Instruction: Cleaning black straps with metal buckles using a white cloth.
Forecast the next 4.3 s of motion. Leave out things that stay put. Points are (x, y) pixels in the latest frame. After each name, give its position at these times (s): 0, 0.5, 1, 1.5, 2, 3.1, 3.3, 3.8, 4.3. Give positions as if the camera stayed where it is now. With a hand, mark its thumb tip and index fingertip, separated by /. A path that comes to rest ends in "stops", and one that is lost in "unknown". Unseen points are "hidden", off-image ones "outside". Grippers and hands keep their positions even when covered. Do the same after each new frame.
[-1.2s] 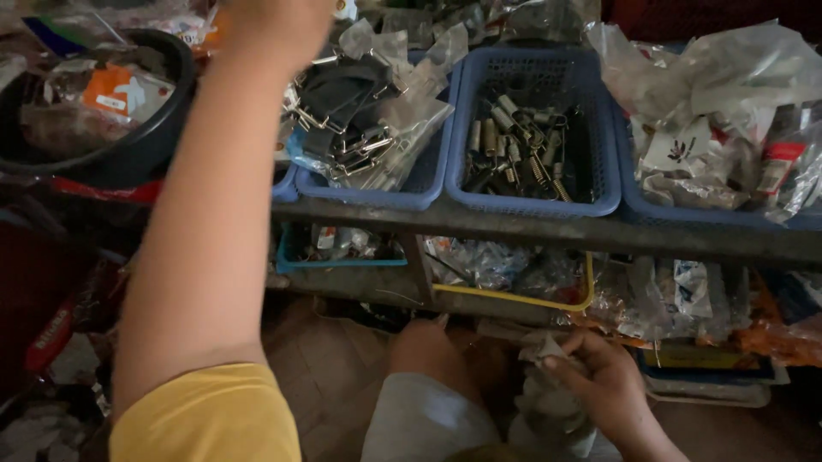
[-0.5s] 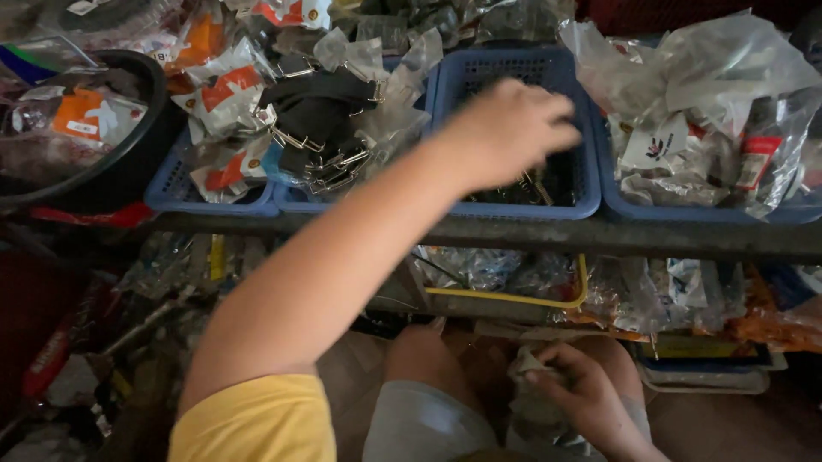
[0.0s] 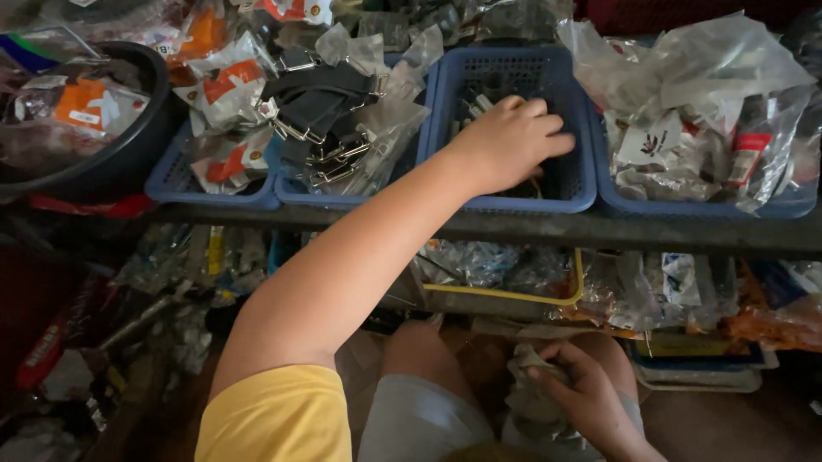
black strap with metal buckles: hidden (497, 85) (437, 284) (482, 308) (492, 314) (488, 326) (495, 324) (494, 334) (492, 319)
crumpled white cloth: (533, 398) (531, 394) (536, 344) (522, 299) (540, 315) (536, 333) (546, 339) (529, 321) (538, 340)
left hand: (534, 168)/(559, 145) (486, 59)/(484, 49) (434, 272)/(434, 233) (494, 324)/(496, 286) (490, 314)/(520, 292) (499, 339)/(501, 284) (503, 345)/(508, 298) (510, 341)/(510, 294) (499, 336)/(505, 293)
right hand: (537, 375)/(535, 369) (531, 386)/(529, 363) (550, 331)/(549, 303) (525, 288)/(527, 265) (558, 266)/(560, 250) (548, 326)/(528, 299) (548, 304)/(544, 292) (523, 331)/(518, 280) (543, 317)/(530, 284)

